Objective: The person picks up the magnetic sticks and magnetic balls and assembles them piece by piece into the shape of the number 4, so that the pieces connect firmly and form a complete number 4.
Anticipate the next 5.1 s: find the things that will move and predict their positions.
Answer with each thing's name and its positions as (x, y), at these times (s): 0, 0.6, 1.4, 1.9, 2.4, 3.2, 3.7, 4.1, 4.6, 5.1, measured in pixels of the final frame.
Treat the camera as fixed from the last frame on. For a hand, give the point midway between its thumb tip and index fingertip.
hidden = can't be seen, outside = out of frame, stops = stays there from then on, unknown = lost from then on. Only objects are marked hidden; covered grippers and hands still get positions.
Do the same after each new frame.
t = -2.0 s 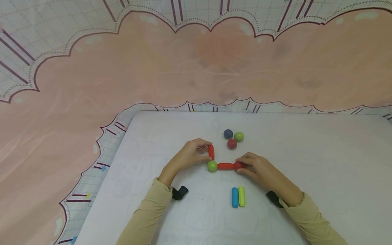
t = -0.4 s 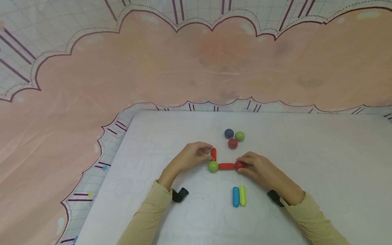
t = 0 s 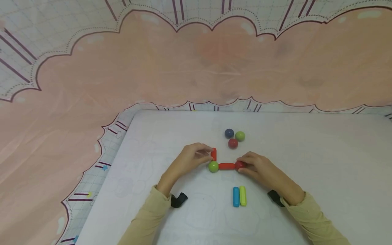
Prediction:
left hand: (209, 156) (209, 165) stops
right hand: (234, 167) (234, 167) (234, 168) (233, 168) (234, 168) (238, 173) (239, 181) (238, 189) (236, 195) (236, 197)

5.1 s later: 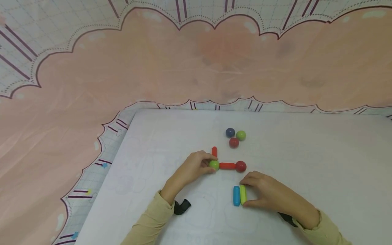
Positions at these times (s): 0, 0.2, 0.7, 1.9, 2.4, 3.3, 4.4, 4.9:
yellow magnetic stick: (243, 195) (243, 195) (244, 194) (245, 174) (245, 165) (245, 152) (242, 154) (241, 155)
right hand: (237, 196) (236, 197) (236, 196) (240, 176) (240, 166) (240, 154) (237, 155) (237, 156)

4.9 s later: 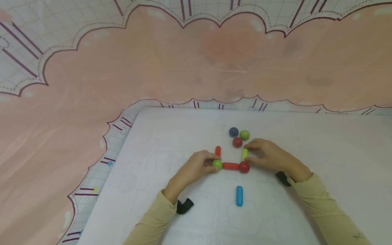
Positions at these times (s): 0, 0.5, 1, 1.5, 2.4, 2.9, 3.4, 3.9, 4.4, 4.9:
blue magnetic stick: (239, 196) (239, 196) (239, 196) (239, 196) (239, 196) (239, 196) (239, 196) (239, 196) (240, 194) (242, 188)
left hand: (215, 165) (216, 166) (216, 166) (216, 167) (222, 171) (231, 186) (235, 197) (236, 198) (237, 195) (238, 188)

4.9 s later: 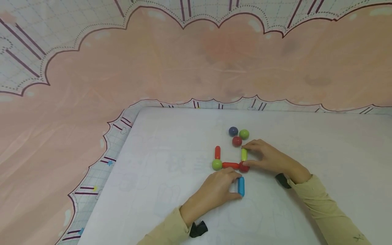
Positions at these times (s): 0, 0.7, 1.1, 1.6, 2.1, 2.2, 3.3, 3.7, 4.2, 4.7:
blue magnetic stick: (241, 186) (242, 181) (241, 180) (244, 181) (246, 180) (246, 180) (238, 178) (239, 178) (242, 180) (244, 181)

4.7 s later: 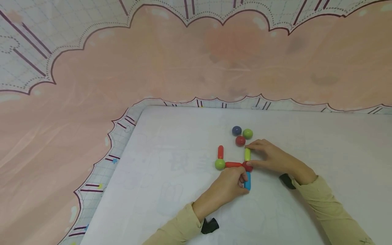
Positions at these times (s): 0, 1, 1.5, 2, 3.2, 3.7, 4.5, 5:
left hand: (244, 186) (243, 187) (236, 183) (226, 174) (218, 164) stops

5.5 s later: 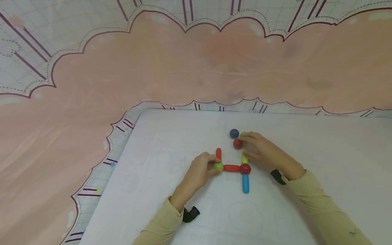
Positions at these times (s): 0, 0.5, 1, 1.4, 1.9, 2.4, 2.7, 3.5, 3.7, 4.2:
red magnetic ball: (238, 144) (238, 144) (236, 144) (236, 146) (234, 144) (229, 143) (224, 142) (221, 143) stops
right hand: (236, 148) (234, 148) (232, 147) (231, 148) (229, 147) (225, 145) (220, 144) (216, 143) stops

